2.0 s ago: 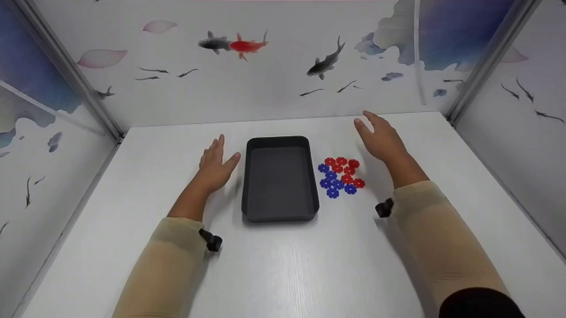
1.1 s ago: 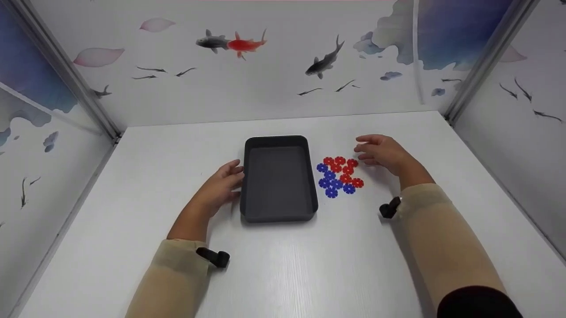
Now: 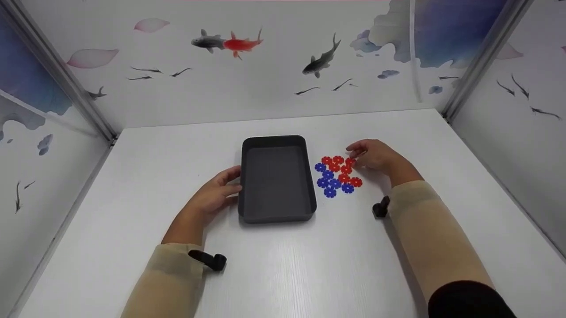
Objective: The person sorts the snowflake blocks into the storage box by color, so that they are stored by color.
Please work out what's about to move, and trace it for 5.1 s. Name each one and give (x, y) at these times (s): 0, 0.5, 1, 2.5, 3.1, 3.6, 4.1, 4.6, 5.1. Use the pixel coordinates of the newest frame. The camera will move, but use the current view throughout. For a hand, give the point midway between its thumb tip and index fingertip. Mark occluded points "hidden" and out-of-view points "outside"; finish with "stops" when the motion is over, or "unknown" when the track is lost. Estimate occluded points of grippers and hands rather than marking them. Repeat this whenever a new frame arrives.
red snowflake block: (350, 162) (355, 160) (328, 143) (259, 152) (256, 154) stops
right hand: (353, 159) (357, 155) (332, 136) (266, 145) (267, 149) (262, 144) (275, 126) (325, 133) (348, 152)

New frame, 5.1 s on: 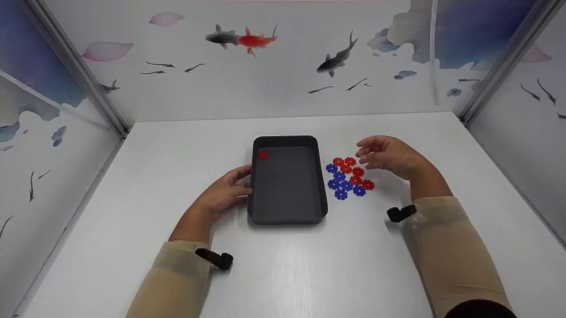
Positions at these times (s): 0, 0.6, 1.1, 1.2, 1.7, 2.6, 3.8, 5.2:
red snowflake block: (368, 185) (368, 185) (368, 185) (367, 185) (370, 185) (369, 180) (293, 144) (276, 153)
right hand: (361, 153) (373, 176) (371, 181) (371, 181) (373, 183) (372, 177) (299, 140) (285, 149)

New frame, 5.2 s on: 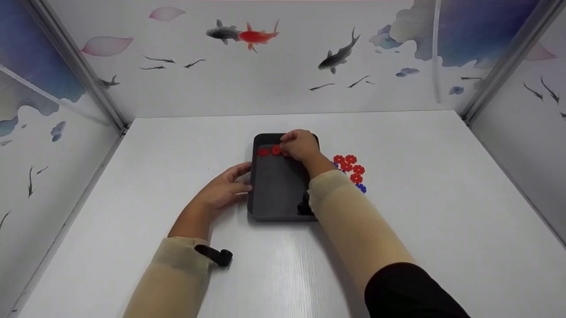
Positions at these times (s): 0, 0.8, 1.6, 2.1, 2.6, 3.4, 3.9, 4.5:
red snowflake block: (350, 159) (350, 159) (350, 159) (350, 159) (350, 159) (351, 158) (351, 154) (325, 145)
right hand: (286, 146) (281, 132) (331, 127) (350, 139) (355, 150) (355, 157) (355, 149) (331, 138)

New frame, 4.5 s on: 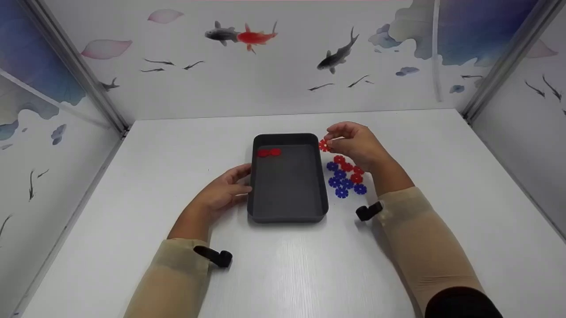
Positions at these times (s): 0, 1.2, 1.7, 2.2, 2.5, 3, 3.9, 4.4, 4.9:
red snowflake block: (325, 145) (284, 144) (286, 149) stops
right hand: (331, 139) (292, 138) (293, 143) (293, 141) (290, 134) (302, 126) (360, 139) (363, 157) (363, 166)

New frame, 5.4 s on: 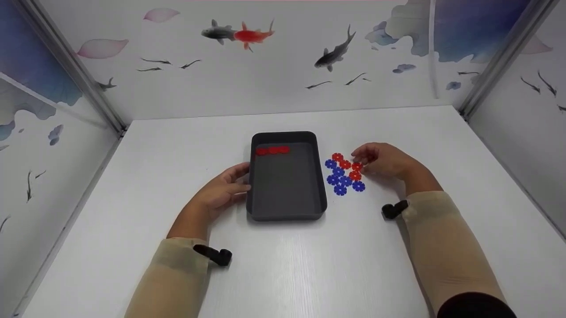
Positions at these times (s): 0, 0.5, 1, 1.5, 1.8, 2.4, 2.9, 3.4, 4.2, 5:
red snowflake block: (357, 166) (357, 166) (358, 165) (360, 163) (358, 161) (320, 140) (294, 131) (294, 139) (294, 146) (294, 147)
right hand: (360, 165) (361, 166) (360, 166) (360, 165) (361, 161) (324, 133) (299, 124) (298, 133) (299, 138) (301, 124)

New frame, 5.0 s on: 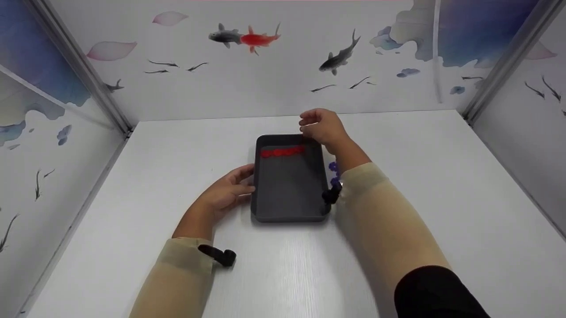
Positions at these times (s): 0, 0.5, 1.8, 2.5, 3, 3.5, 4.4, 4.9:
red snowflake block: (341, 160) (341, 160) (341, 160) (341, 160) (344, 157) (334, 144) (277, 141) (268, 149)
right hand: (305, 126) (327, 129) (344, 158) (343, 159) (347, 152) (340, 137) (282, 135) (274, 141)

